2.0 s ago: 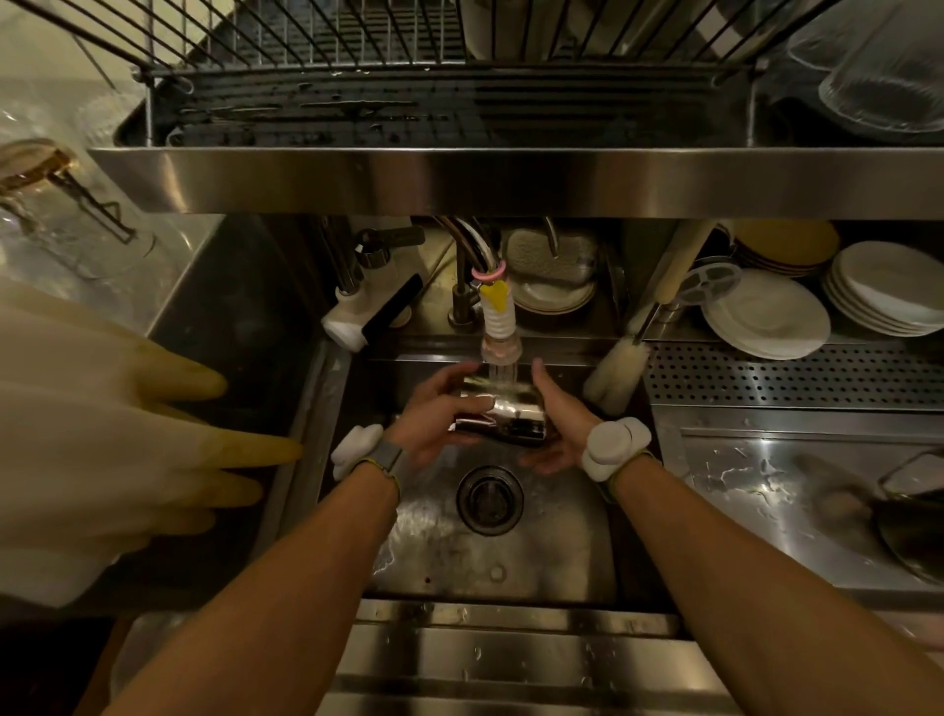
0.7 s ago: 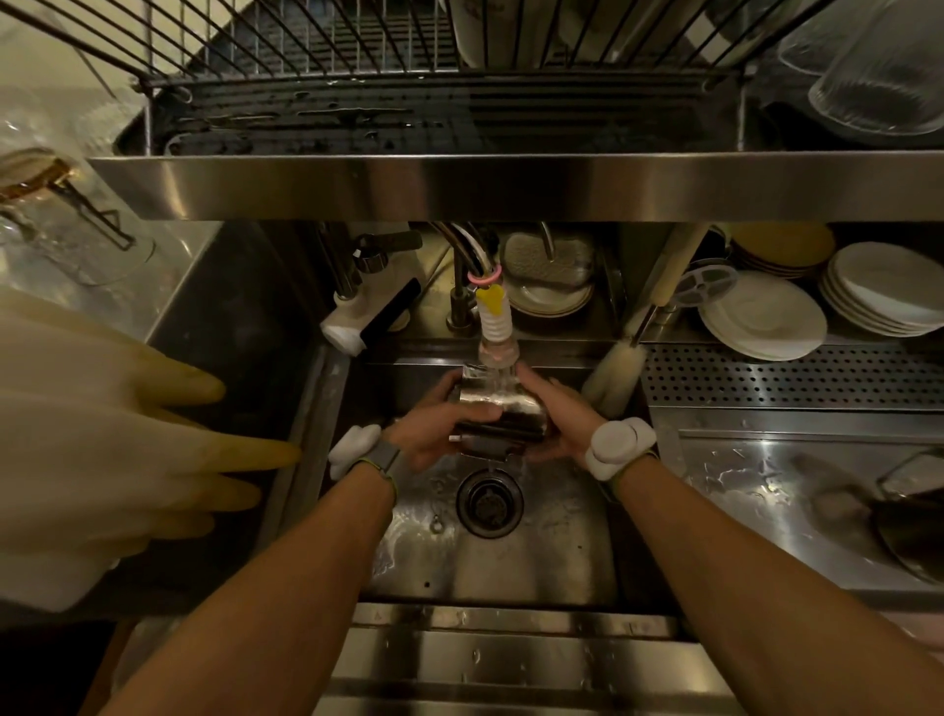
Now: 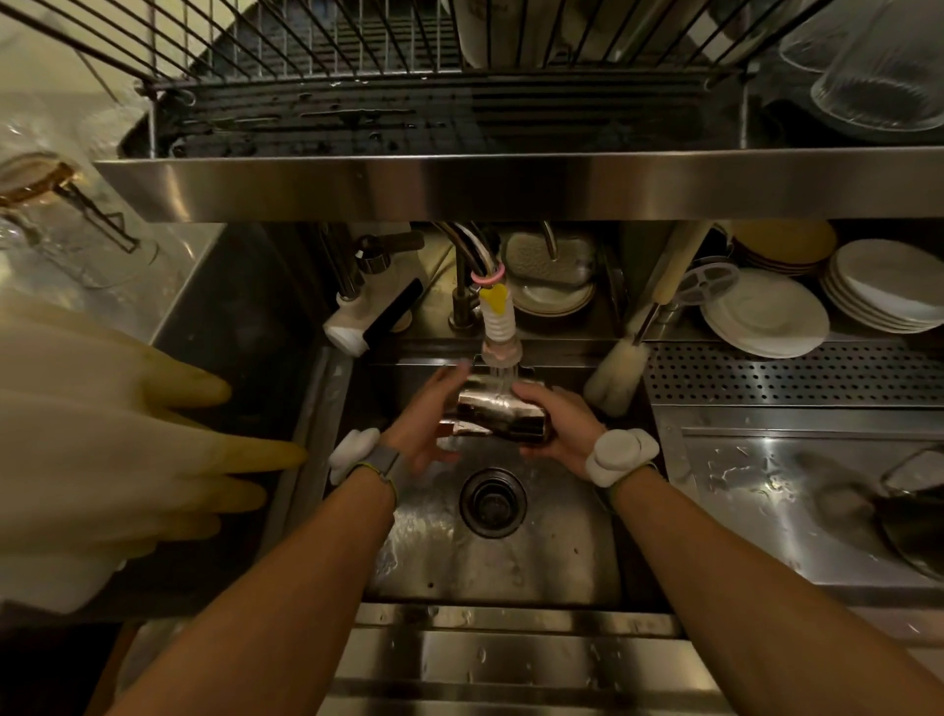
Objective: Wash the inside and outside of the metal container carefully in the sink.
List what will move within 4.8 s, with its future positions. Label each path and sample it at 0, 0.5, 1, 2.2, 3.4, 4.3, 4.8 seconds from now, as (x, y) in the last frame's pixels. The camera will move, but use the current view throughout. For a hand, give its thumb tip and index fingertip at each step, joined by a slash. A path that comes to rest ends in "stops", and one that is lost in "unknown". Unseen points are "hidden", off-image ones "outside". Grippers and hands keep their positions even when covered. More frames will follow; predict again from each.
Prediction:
shiny steel pitcher: (501, 410) (496, 401) (483, 413) (492, 412) (497, 403) (507, 395) (522, 390)
left hand: (481, 364)/(472, 371) (416, 368)/(442, 397) (406, 370)/(435, 398) (463, 373)/(469, 381) (434, 373)/(446, 399) (433, 369)/(435, 387) (436, 300)/(406, 282)
right hand: (511, 384)/(512, 395) (503, 381)/(526, 371) (484, 396)/(505, 375) (487, 437)/(507, 382) (476, 442)/(511, 369) (487, 435)/(518, 363) (504, 434)/(532, 362)

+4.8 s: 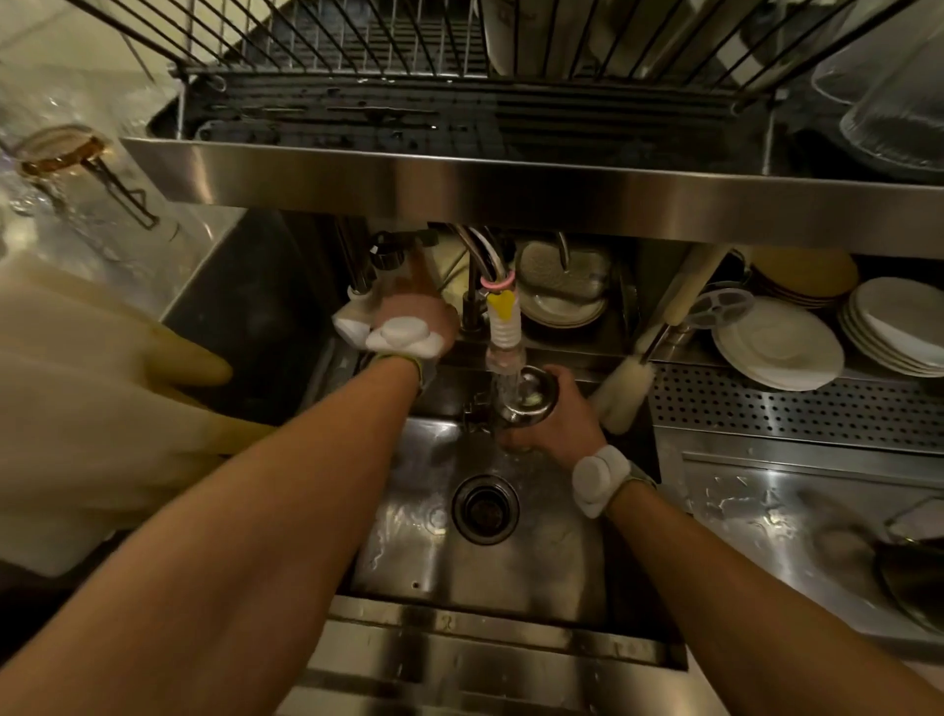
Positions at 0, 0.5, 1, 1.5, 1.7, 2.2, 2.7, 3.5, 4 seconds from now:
shiny steel pitcher: (524, 399) (506, 397) (506, 398) (520, 417) (513, 442) (508, 428) (514, 433) (504, 447) (506, 462)
left hand: (446, 301)/(418, 281) (436, 271)/(412, 249) (429, 288)/(412, 248) (443, 402)/(448, 391) (421, 415)/(436, 404) (421, 430)/(434, 417) (428, 436)/(438, 429) (469, 466)/(467, 459) (473, 479)/(469, 477)
right hand: (501, 441)/(536, 371) (482, 436)/(518, 366) (481, 440)/(517, 369) (496, 459)/(531, 393) (493, 472)/(530, 411) (485, 474)/(526, 413) (491, 476)/(530, 416) (477, 489)/(511, 423) (482, 503)/(515, 439)

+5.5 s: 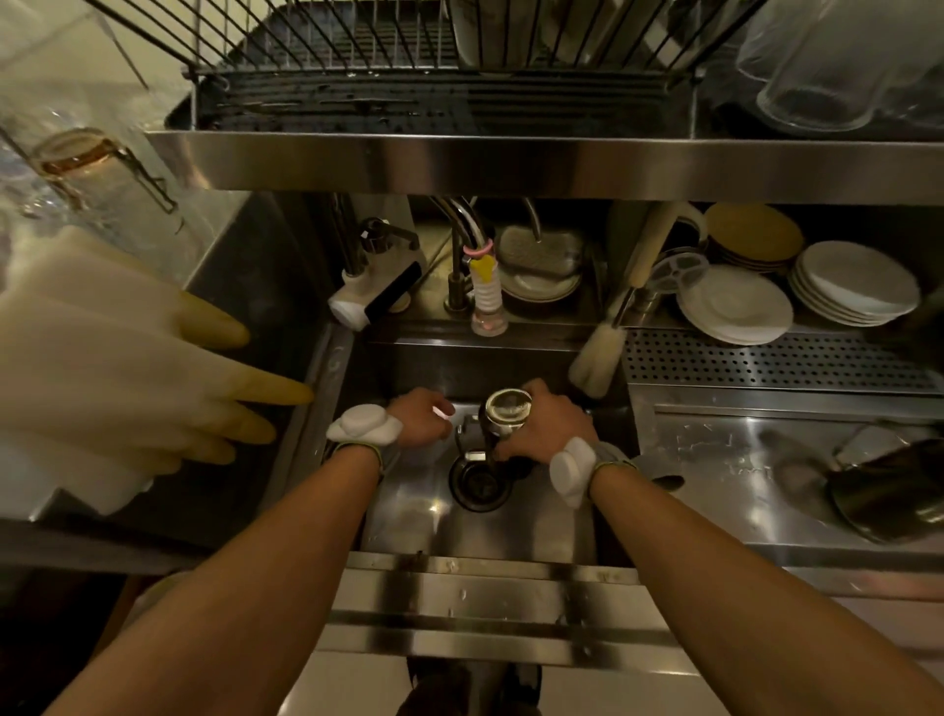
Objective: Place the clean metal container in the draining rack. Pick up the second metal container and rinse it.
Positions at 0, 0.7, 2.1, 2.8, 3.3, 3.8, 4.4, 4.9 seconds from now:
shiny steel pitcher: (506, 415) (500, 290) outside outside outside outside stops
left hand: (447, 430)/(452, 413) (454, 336)/(450, 337) outside outside outside outside (846, 394)/(820, 380) (873, 461)/(854, 432)
right hand: (488, 461)/(518, 399) (476, 349)/(516, 252) outside outside outside outside (868, 395)/(853, 373) (902, 484)/outside

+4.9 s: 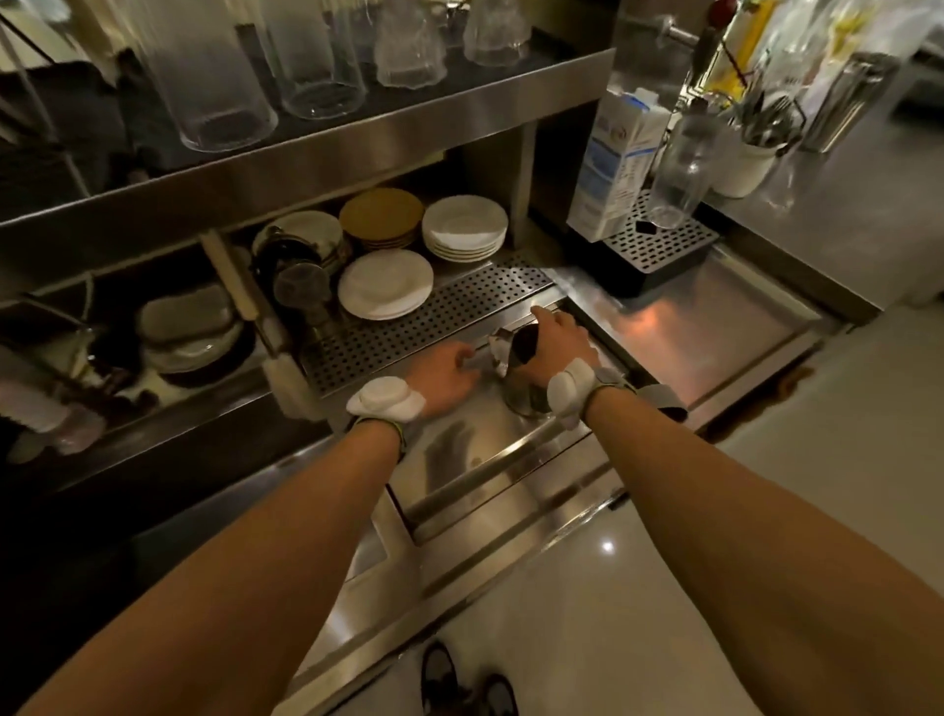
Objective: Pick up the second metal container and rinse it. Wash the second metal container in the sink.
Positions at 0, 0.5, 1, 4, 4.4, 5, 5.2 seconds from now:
dark steel pitcher: (527, 369) (451, 386) (196, 532) (113, 473) (113, 473) (125, 471) (88, 498)
left hand: (477, 370)/(470, 351) (429, 380)/(432, 383) (229, 523)/(215, 563) unknown
right hand: (507, 375)/(532, 309) (447, 395)/(438, 337) (243, 483)/(284, 492) (158, 440)/(176, 453) (157, 443)/(176, 455) (166, 437)/(183, 452) (148, 459)/(162, 473)

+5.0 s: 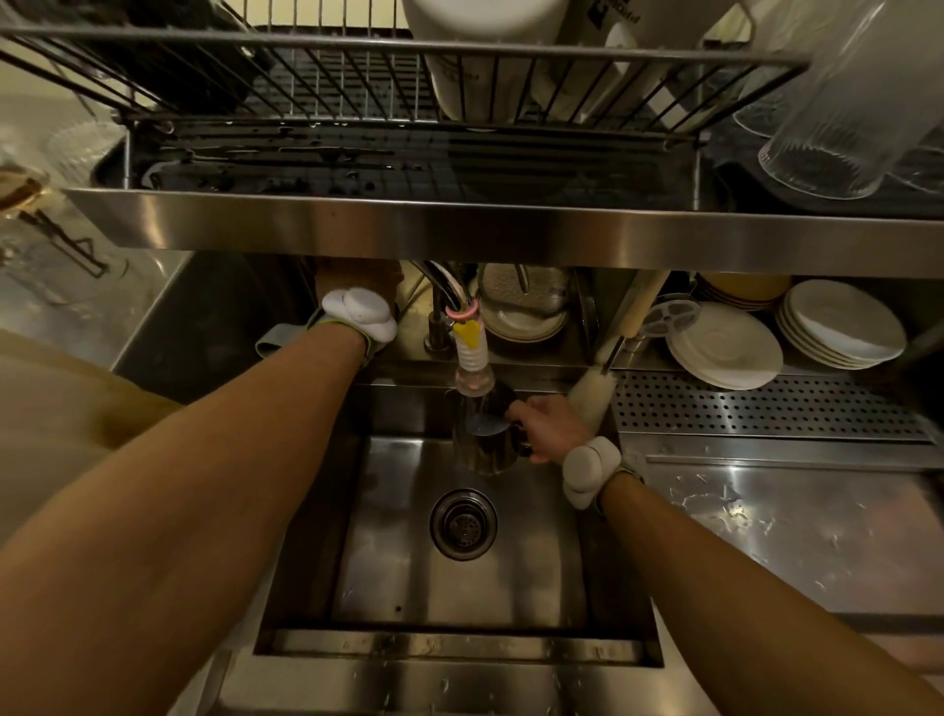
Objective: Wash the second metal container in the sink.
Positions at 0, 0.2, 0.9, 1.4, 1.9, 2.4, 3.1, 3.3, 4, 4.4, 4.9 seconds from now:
dark steel pitcher: (485, 428) (458, 438) (489, 440) (475, 440) (486, 445) (487, 433) (512, 426) (507, 422) (470, 433) (478, 436) (474, 427)
left hand: (298, 219)/(267, 247) (388, 327)/(386, 285) (399, 420)/(390, 416) (391, 436)/(386, 430) (394, 448)/(390, 438) (405, 441)/(395, 435) (410, 443)/(392, 429) (436, 451)/(421, 456) (449, 444)/(457, 470) (446, 450)/(454, 470) (443, 440)/(446, 457)
right hand: (504, 406)/(509, 425) (486, 418)/(494, 439) (498, 419)/(512, 438) (489, 414)/(502, 437) (497, 425)/(498, 438) (500, 422)/(509, 431) (513, 421)/(526, 407) (509, 410)/(528, 432) (505, 443)/(516, 467) (526, 455)/(534, 479) (534, 449)/(536, 471)

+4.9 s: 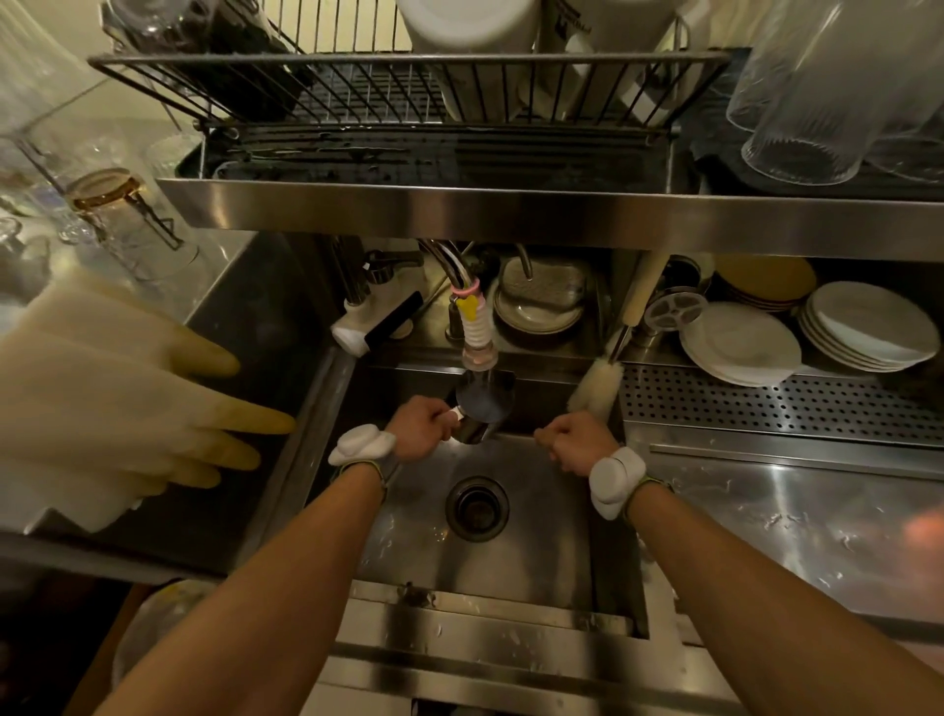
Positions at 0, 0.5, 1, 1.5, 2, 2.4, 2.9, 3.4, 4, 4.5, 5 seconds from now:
dark steel pitcher: (481, 404) (447, 408) (436, 420) (431, 415) (480, 446) (487, 417) (488, 424) (486, 423) (489, 422) (516, 416) (508, 437)
left hand: (451, 415)/(454, 430) (436, 405)/(431, 410) (432, 407)/(426, 408) (426, 400)/(416, 400) (479, 437)/(488, 438) (431, 448)/(443, 441) (423, 434)/(425, 446) (421, 436)/(424, 448) (425, 441)/(423, 452) (433, 432)/(425, 440) (466, 425)/(462, 448)
right hand: (535, 427)/(537, 448) (520, 412)/(521, 431) (521, 412)/(521, 423) (509, 414)/(510, 433) (477, 398)/(478, 431) (501, 421)/(490, 441) (511, 421)/(501, 438) (510, 413)/(507, 428) (500, 411)/(506, 431) (507, 410)/(526, 416) (501, 390)/(524, 424)

